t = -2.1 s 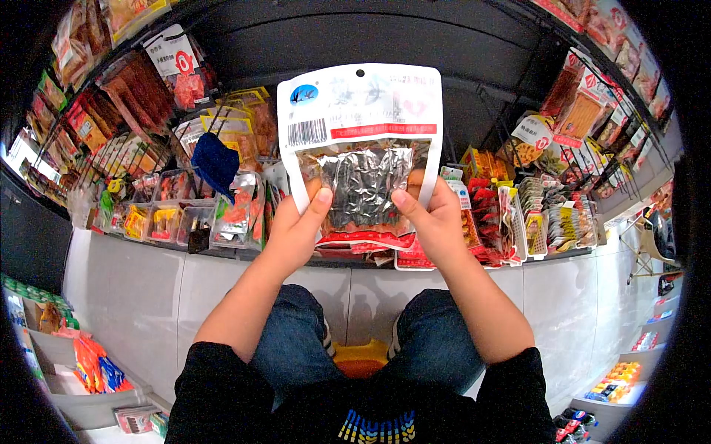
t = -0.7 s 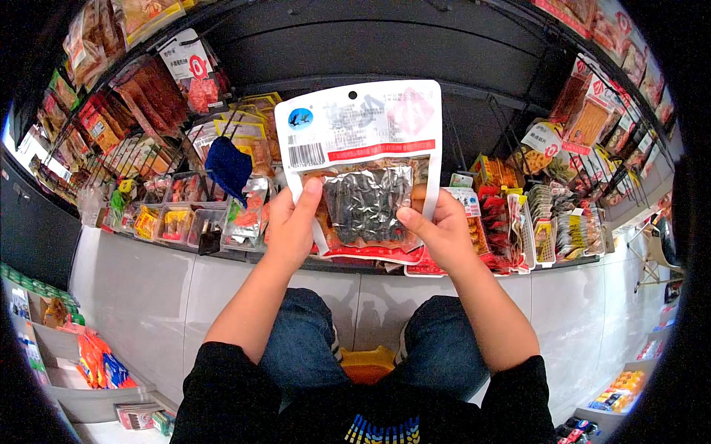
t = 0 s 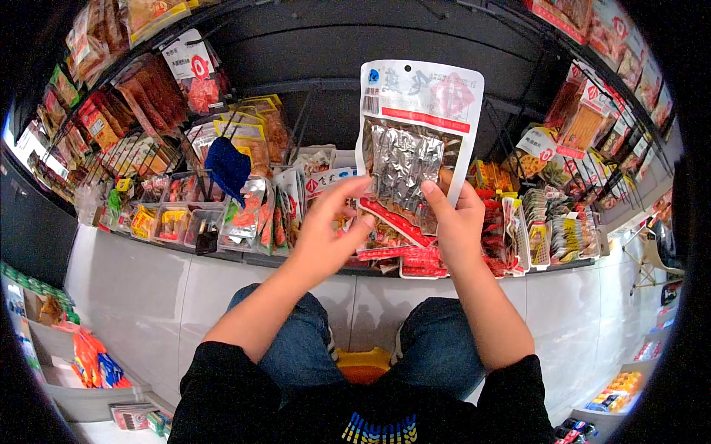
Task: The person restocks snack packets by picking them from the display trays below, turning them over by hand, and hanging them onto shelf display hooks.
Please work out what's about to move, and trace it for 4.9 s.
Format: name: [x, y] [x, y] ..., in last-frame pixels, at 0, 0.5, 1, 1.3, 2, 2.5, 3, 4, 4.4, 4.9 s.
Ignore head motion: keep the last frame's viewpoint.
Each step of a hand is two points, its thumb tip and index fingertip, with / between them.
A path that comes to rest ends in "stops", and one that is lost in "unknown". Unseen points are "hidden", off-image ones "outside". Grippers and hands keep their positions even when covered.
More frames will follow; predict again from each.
white and red duck snack packet: [413, 153] [376, 155] [353, 164] [355, 162] [384, 147] outside hidden hidden hidden hidden
left hand: [366, 218]/[367, 179] [384, 225]/[371, 182] [351, 206]/[345, 174] [336, 205]/[333, 184] [342, 214]/[338, 188] [428, 27]/outside unknown
right hand: [427, 183]/[429, 174] [388, 220]/[391, 188] [371, 244]/[367, 206] [411, 209]/[429, 170] [443, 218]/[446, 206] [563, 70]/[556, 57] unknown

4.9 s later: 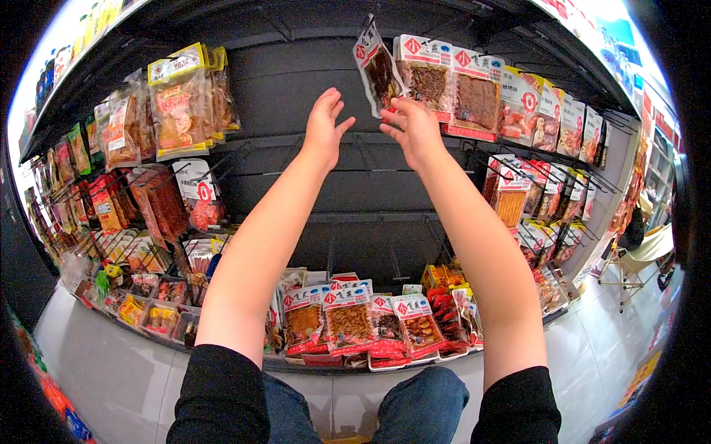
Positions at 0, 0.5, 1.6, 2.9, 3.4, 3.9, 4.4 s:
white and red duck snack packet: [378, 69] [362, 77] hidden hidden hidden hidden hidden
white and red duck snack packet: hidden hidden hidden [458, 304] [374, 312] [363, 321] [336, 296]
left hand: [334, 93]/[333, 87] [336, 102]/[340, 103] [321, 308]/[327, 310] [350, 334]/[355, 336] [351, 323]/[359, 331] [347, 330]/[354, 336] [310, 298]/[319, 292]
right hand: [396, 98]/[392, 97] [379, 101]/[377, 103] [479, 308]/[476, 310] [457, 320]/[461, 316] [389, 333]/[392, 327] [344, 373]/[353, 362] [379, 285]/[385, 273]

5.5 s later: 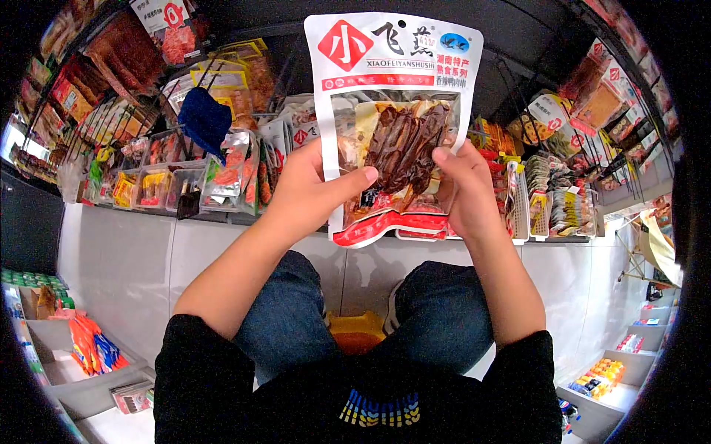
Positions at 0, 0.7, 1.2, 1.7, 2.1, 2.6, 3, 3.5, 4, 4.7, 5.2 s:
white and red duck snack packet: [391, 128] [387, 135] [388, 128] [390, 128] [392, 128] [393, 128] [391, 128] [394, 127] [428, 109] [361, 114] [362, 129]
left hand: [377, 170]/[368, 153] [362, 169]/[357, 144] [362, 171]/[352, 152] [365, 175]/[358, 153] [363, 173]/[356, 151] [362, 173]/[356, 153] [360, 170]/[353, 151] [361, 164]/[352, 131] [366, 178]/[365, 128] [385, 188]/[372, 129] [335, 150]/[346, 134]
right hand: [439, 144]/[431, 130] [430, 154]/[425, 139] [431, 156]/[426, 141] [430, 157]/[429, 144] [430, 159]/[431, 145] [430, 160]/[428, 139] [428, 158]/[425, 133] [430, 157]/[427, 137] [450, 143]/[451, 127] [376, 208]/[390, 143] [385, 206]/[385, 146]

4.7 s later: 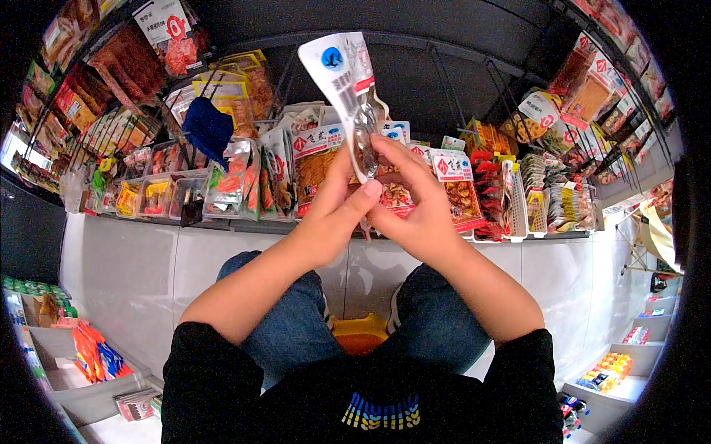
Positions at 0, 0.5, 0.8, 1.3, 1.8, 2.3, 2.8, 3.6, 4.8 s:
white and red duck snack packet: [353, 117] [355, 130] [349, 125] [364, 124] stops
left hand: [377, 181]/[365, 130] [331, 150]/[341, 136] [308, 129]/[323, 127] [311, 133]/[327, 134] [313, 134]/[331, 134] stops
right hand: [371, 202]/[381, 142] [379, 199]/[376, 144] [407, 173]/[409, 136] [419, 144]/[409, 134] [422, 143]/[408, 142] stops

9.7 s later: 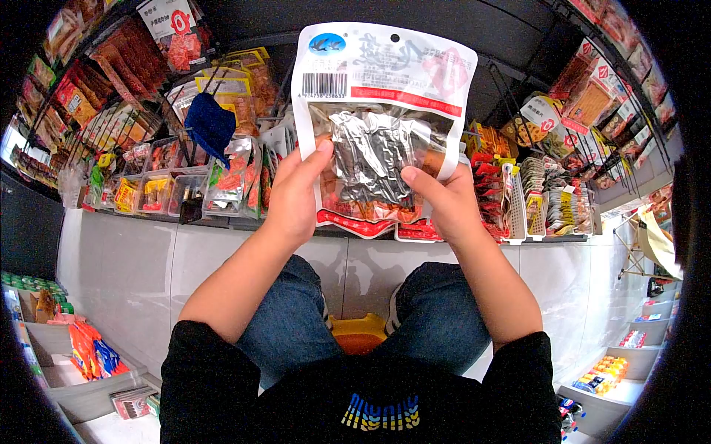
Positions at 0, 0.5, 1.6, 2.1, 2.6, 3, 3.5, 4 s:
white and red duck snack packet: [381, 130] [392, 119] [369, 105] [347, 121] [357, 120] [365, 111] [434, 56] hidden
left hand: [323, 137]/[339, 138] [343, 146]/[327, 109] [382, 182]/[362, 130] [315, 140]/[348, 122] [306, 129]/[341, 121] [300, 128]/[329, 128] [393, 145]/[379, 117] unknown
right hand: [405, 169]/[403, 159] [415, 160]/[409, 152] [378, 199]/[385, 134] [382, 204]/[378, 150] [415, 155]/[422, 129] [409, 171]/[431, 121] [473, 148]/[514, 91] unknown

